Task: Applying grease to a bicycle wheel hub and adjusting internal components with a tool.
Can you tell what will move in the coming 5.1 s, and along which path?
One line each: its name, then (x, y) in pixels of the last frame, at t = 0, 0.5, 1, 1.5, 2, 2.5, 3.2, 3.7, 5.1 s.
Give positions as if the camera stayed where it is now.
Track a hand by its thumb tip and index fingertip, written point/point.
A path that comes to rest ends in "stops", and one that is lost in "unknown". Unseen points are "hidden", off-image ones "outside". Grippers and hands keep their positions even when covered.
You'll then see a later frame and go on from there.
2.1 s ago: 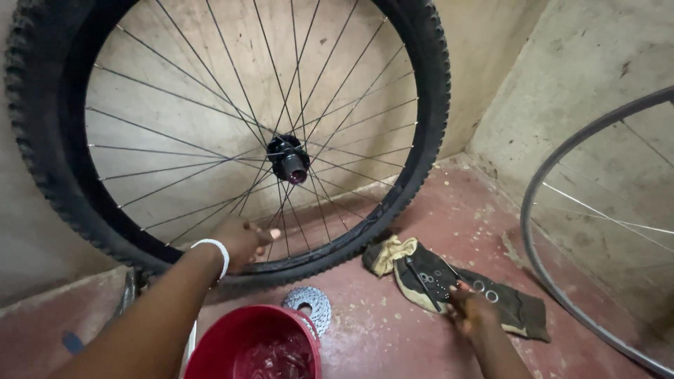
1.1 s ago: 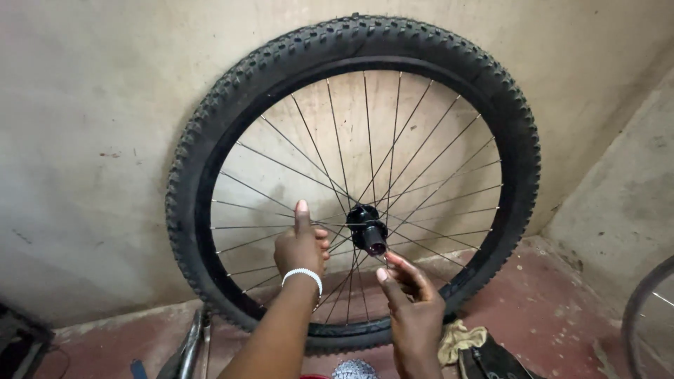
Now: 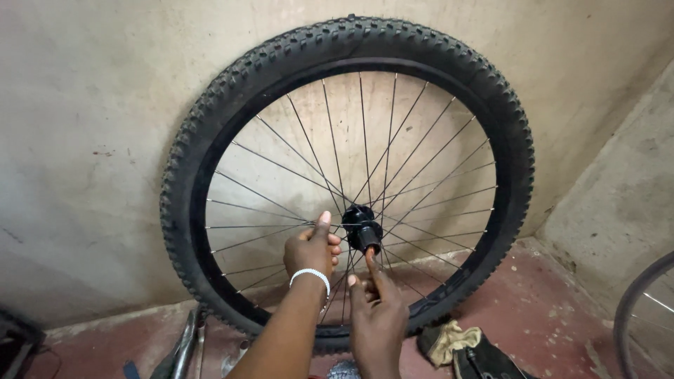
black bicycle wheel with knobby tire: (360, 223) (360, 223) (360, 223) (362, 221) (354, 218) (368, 225) stops
left hand: (325, 216)/(335, 243) (327, 215)/(335, 243) (334, 216)/(322, 236) (329, 215)/(324, 219) (337, 199)/(335, 202) (365, 200)/(362, 202) (372, 205)/(367, 206) (370, 203)/(368, 205) (361, 204)/(363, 207)
right hand: (354, 286)/(367, 256) (374, 274)/(369, 249) (359, 280)/(371, 252) (372, 272)/(370, 246) (437, 306)/(419, 285) outside outside outside (372, 294)/(389, 256)

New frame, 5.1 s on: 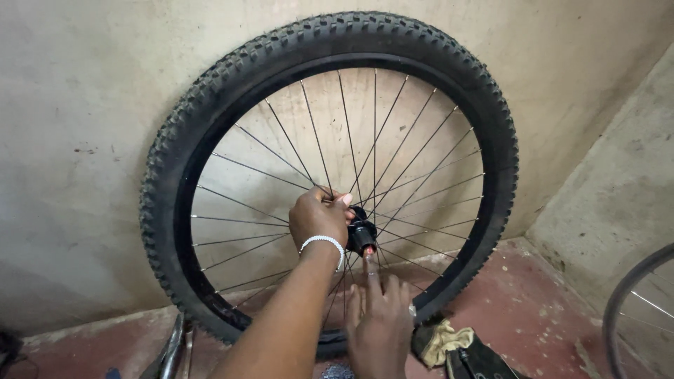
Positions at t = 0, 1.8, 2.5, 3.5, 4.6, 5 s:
right hand: (354, 292)/(371, 254) outside/(501, 378) outside (380, 268)/(382, 267) (374, 253)/(380, 259) (375, 253)/(382, 259)

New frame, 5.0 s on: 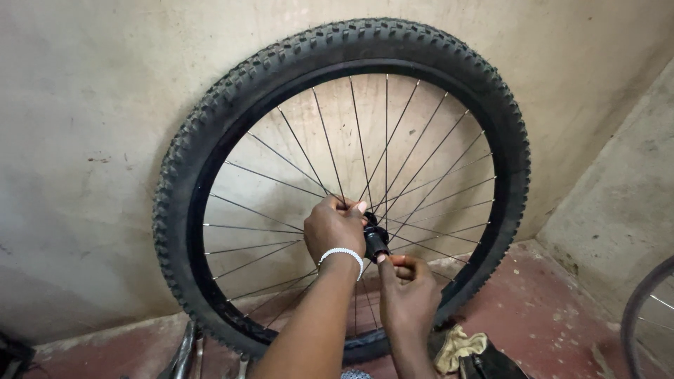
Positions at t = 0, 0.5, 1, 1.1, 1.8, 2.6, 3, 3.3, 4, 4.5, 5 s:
black bicycle wheel with knobby tire: (370, 231) (367, 232) (367, 231) (367, 231) (367, 231) (367, 251) (433, 322) outside outside outside (433, 333)
left hand: (359, 207)/(358, 214) (358, 202)/(349, 217) (297, 354)/(277, 372) (294, 375)/outside (103, 236)/(115, 274) (143, 256)/(178, 269) (156, 321)/(195, 315) outside outside (3, 372)/(112, 370) (125, 257)/(173, 283)
right hand: (386, 261)/(393, 267) (414, 285)/(402, 293) (402, 367)/outside (402, 376)/outside (553, 232)/(528, 237) (568, 161)/(563, 181) outside/(669, 234) outside outside outside (594, 217)/(558, 219)

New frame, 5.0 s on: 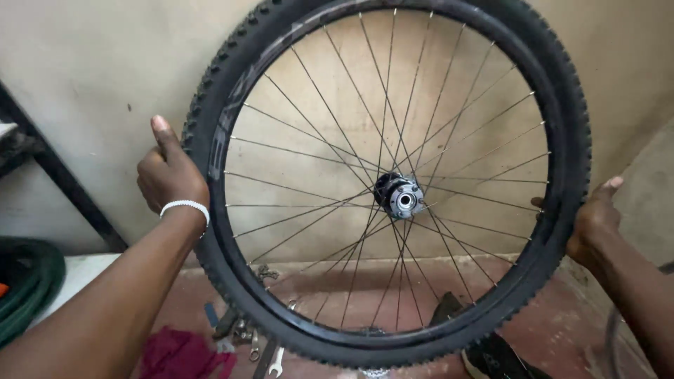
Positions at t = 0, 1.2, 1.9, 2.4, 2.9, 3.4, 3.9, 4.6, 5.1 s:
black bicycle wheel with knobby tire: (397, 195) (354, 141) (344, 132) stops
red plastic grease tub: outside outside outside outside (318, 220) (325, 179) (324, 199) (405, 370) outside
left hand: (154, 120)/(190, 171) (181, 148)/(200, 171) (291, 309)/(282, 309) outside (302, 158)/(278, 141) (304, 114)/(286, 117) (300, 132)/(282, 144) (414, 319)/(392, 312) (457, 378)/(446, 359)
right hand: (627, 181)/(589, 197) (559, 178)/(527, 195) (526, 199)/(502, 223) outside (430, 196)/(423, 163) (418, 262)/(381, 247) (432, 258)/(411, 259) (537, 254)/(521, 246) outside

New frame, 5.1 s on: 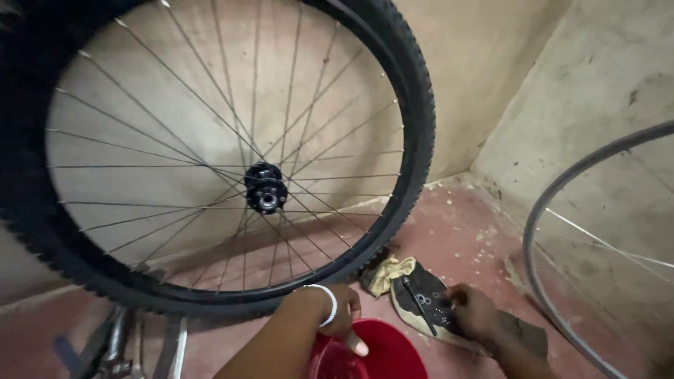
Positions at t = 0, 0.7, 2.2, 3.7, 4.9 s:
red plastic grease tub: (371, 354) (363, 348) hidden outside outside
left hand: (359, 354)/(350, 329) (341, 353)/(339, 328) (244, 308)/(239, 316) (279, 315)/(248, 319) (283, 319)/(262, 321)
right hand: (458, 305)/(447, 300) (459, 334)/(446, 310) (313, 315)/(302, 308) (439, 316)/(441, 309) (440, 304)/(446, 303)

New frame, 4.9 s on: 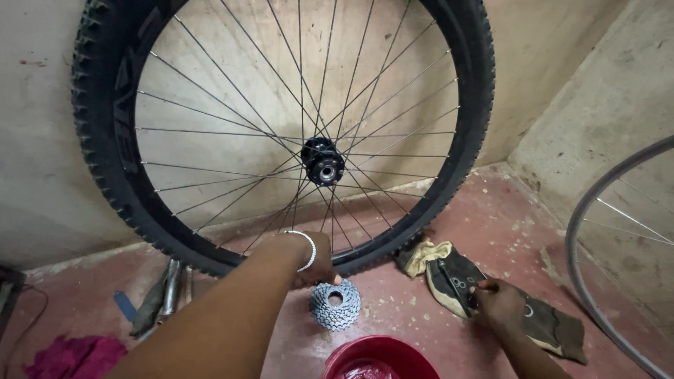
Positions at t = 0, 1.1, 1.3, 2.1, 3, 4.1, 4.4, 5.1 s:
red plastic grease tub: (379, 361) (379, 361) outside (297, 335) (198, 273) (210, 310) (185, 295) (161, 292)
left hand: (334, 287)/(315, 286) (371, 352)/(345, 349) outside/(351, 369) (188, 206)/(178, 213) (52, 150)/(42, 155) (173, 223)/(145, 229) (124, 217)/(98, 231) (101, 230)/(76, 244)
right hand: (477, 290)/(482, 291) (471, 283)/(472, 276) (470, 291)/(471, 280) outside outside (334, 209)/(329, 179) (309, 199)/(316, 160) (278, 201)/(314, 167)

